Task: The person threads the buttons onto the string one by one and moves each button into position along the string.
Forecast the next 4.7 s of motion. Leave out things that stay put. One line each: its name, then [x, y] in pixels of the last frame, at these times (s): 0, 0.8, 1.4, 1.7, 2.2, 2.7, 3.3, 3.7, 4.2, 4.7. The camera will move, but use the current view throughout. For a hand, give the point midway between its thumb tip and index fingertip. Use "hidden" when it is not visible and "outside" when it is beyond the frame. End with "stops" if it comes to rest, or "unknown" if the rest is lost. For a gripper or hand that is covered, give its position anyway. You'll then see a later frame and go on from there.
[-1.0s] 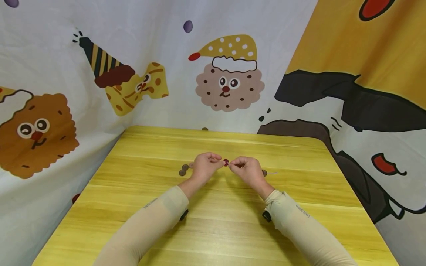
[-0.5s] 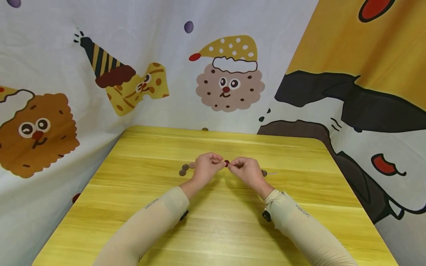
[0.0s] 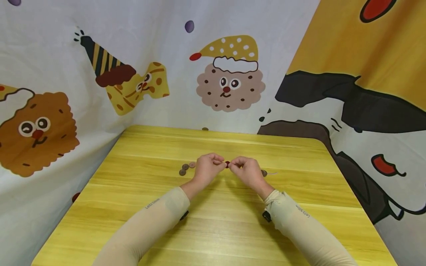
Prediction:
red button: [227, 164] [228, 164] [228, 166] [227, 167] [228, 166] [231, 166] [254, 170] [261, 171] hidden hidden
thin clear string: [230, 166] [230, 166] [231, 167] [231, 167] [234, 168] [235, 169] [236, 166] [239, 166] [233, 166] [228, 164]
left hand: [227, 164] [227, 163] [227, 161] [227, 161] [227, 160] [228, 161] [220, 158] [219, 157] [222, 159] [215, 156]
right hand: [230, 167] [230, 165] [229, 166] [229, 166] [226, 169] [225, 169] [250, 172] [259, 172] [227, 164] [228, 166]

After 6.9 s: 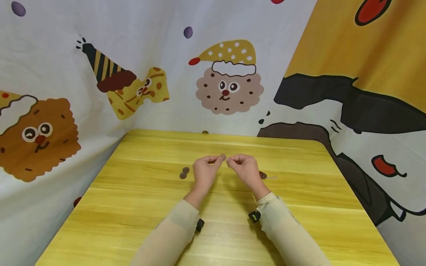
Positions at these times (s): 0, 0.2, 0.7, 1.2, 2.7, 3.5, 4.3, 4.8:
light brown button: [223, 157] [223, 157] [225, 158] [227, 157] [226, 159] [254, 174] hidden hidden
left hand: [224, 158] [224, 157] [226, 159] [228, 158] [224, 158] [216, 159] stops
right hand: [228, 161] [228, 162] [228, 163] [228, 160] [228, 161] [258, 175] [220, 160] [226, 162]

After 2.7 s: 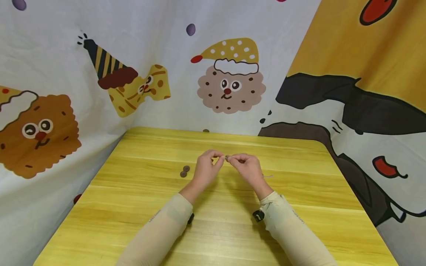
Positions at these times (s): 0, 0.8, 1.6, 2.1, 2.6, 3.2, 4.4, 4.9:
light brown button: [227, 158] [255, 173] hidden hidden hidden hidden hidden hidden
dark brown button: [186, 168] [186, 168] [186, 168] [186, 168] [186, 168] [187, 168] [214, 157] [217, 155]
left hand: [226, 158] [217, 158] [219, 156] [218, 157] [183, 162] [188, 170] [215, 157] [217, 155]
right hand: [229, 160] [259, 175] [221, 160] [228, 161] [233, 162] [231, 163] [228, 161] [227, 160]

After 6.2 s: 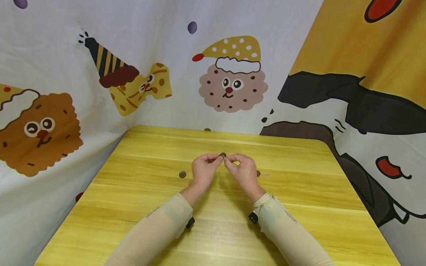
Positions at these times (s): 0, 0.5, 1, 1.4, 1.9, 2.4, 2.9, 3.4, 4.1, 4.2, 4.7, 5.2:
dark brown button: [223, 155] [224, 157] [225, 158] [224, 160] [222, 161] [226, 159] [242, 167] [252, 171] hidden hidden hidden hidden
thin clear string: [226, 158] [227, 159] [227, 160] [226, 161] [229, 164] [231, 163] [230, 163] [233, 166] [223, 164] stops
left hand: [223, 157] [226, 159] [223, 156] [223, 157] [221, 156] [222, 156] [220, 156] [219, 157] [219, 160] [215, 161] [186, 173] [186, 173]
right hand: [226, 160] [227, 160] [226, 161] [225, 162] [222, 164] [222, 160] [238, 168] [245, 170] [224, 165] stops

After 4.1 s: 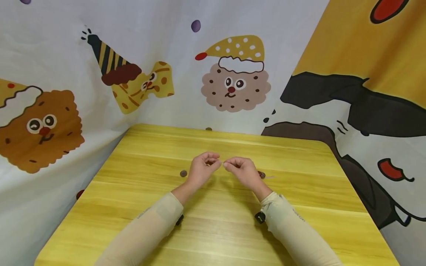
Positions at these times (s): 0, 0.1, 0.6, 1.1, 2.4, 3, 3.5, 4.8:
dark brown button: [184, 174] [184, 174] [184, 173] [185, 172] [225, 156] [226, 156] [226, 157] [226, 161]
left hand: [221, 160] [217, 160] [187, 172] [187, 172] [223, 155] stops

